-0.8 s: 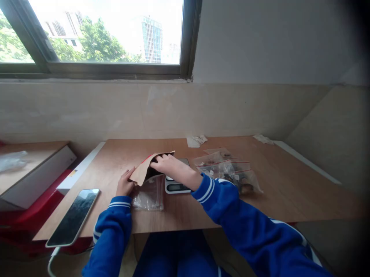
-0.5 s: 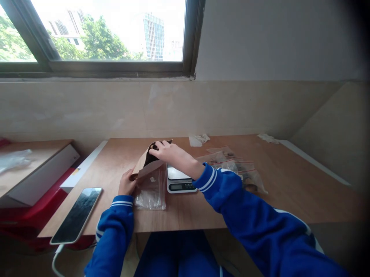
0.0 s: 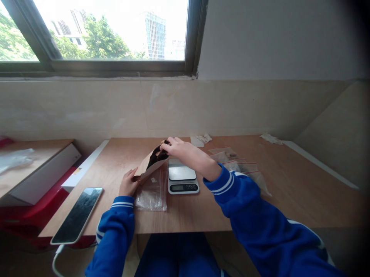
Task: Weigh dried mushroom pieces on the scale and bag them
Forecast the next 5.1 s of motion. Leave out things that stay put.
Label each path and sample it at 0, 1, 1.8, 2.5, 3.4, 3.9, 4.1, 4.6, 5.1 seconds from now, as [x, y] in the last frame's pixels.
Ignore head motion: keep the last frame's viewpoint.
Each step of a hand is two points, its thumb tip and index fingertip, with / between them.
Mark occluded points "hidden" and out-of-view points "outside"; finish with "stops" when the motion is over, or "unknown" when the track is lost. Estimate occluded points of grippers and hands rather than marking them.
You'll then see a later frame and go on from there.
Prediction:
brown kraft paper pouch: [150, 165] [140, 154] stops
bunch of dried mushroom pieces: [164, 148] [183, 162] stops
right hand: [172, 152]/[162, 150] [183, 167]/[178, 156] [183, 166]/[182, 155] [188, 161]/[188, 158] [189, 161]/[188, 160] [190, 163]/[187, 162] [190, 165]/[187, 164] [175, 163]/[171, 163] [190, 160]/[188, 162]

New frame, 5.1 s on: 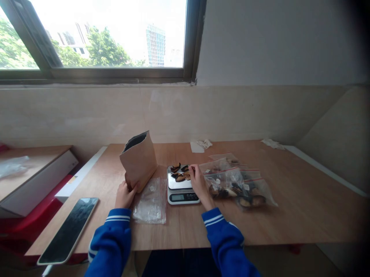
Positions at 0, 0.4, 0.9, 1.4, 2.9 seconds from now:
brown kraft paper pouch: [139, 160] [139, 160] [140, 160] [137, 160] [145, 176]
left hand: [139, 183]/[137, 183] [139, 184]/[137, 183] [140, 184]/[138, 182] [137, 182]/[131, 175] [136, 187]/[135, 175]
right hand: [191, 168]/[189, 169] [192, 171]/[188, 168] [176, 186]/[169, 182] [194, 186]/[189, 183] [149, 160]/[145, 164]

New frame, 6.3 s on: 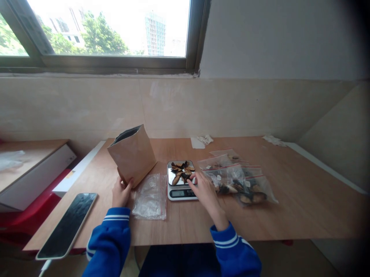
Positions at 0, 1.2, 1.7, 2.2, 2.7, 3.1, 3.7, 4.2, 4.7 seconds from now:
brown kraft paper pouch: [133, 155] [147, 169] [152, 181] [145, 173] [133, 155] stops
left hand: [133, 179]/[128, 176] [133, 186]/[133, 173] [135, 185]/[135, 174] [135, 183]/[134, 174] [136, 179]/[133, 179] [136, 180]/[132, 178] [135, 181]/[126, 173] [135, 186]/[124, 176] [157, 201]/[159, 189]
right hand: [190, 180]/[191, 180] [154, 170]/[150, 175] unknown

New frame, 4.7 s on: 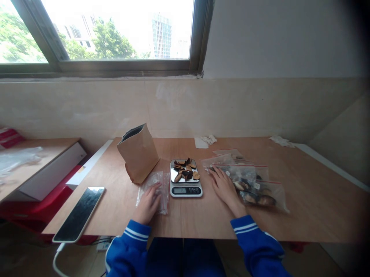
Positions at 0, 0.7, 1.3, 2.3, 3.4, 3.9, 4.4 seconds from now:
clear zip bag with red seal: [154, 192] [154, 193] [155, 198] [157, 187] stops
left hand: [160, 196]/[162, 185] [164, 192]/[161, 185] [158, 208]/[158, 197] [139, 185]/[142, 181] [142, 180]/[142, 176] [142, 179]/[143, 177] [145, 178]/[145, 178]
right hand: [215, 179]/[209, 170] [176, 203]/[167, 201] [162, 198]/[158, 198] [191, 178]/[184, 171] [185, 175]/[189, 166] [183, 175]/[188, 165] [190, 173]/[191, 165]

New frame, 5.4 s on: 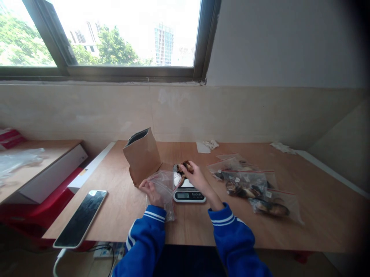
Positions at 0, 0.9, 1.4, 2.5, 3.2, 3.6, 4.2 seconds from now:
bunch of dried mushroom pieces: [184, 169] [184, 171] [184, 171] [180, 159] [184, 165] [182, 167] [174, 164]
right hand: [183, 166]/[184, 167] [165, 186]/[160, 189] unknown

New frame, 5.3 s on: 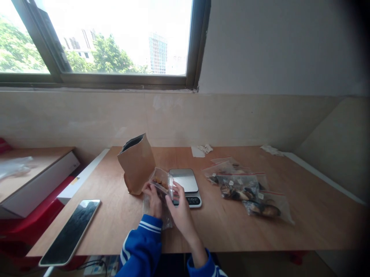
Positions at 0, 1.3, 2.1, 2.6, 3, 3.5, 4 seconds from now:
clear zip bag with red seal: [162, 188] [188, 209] [186, 212] [186, 213] stops
bunch of dried mushroom pieces: [162, 189] [189, 217] [187, 217] [188, 219] stops
right hand: [168, 197]/[176, 182] [206, 196]/[195, 192] [208, 199]/[202, 198] [211, 200]/[204, 198] [211, 200]/[207, 201] [207, 203]/[205, 200] [205, 203]/[203, 201]

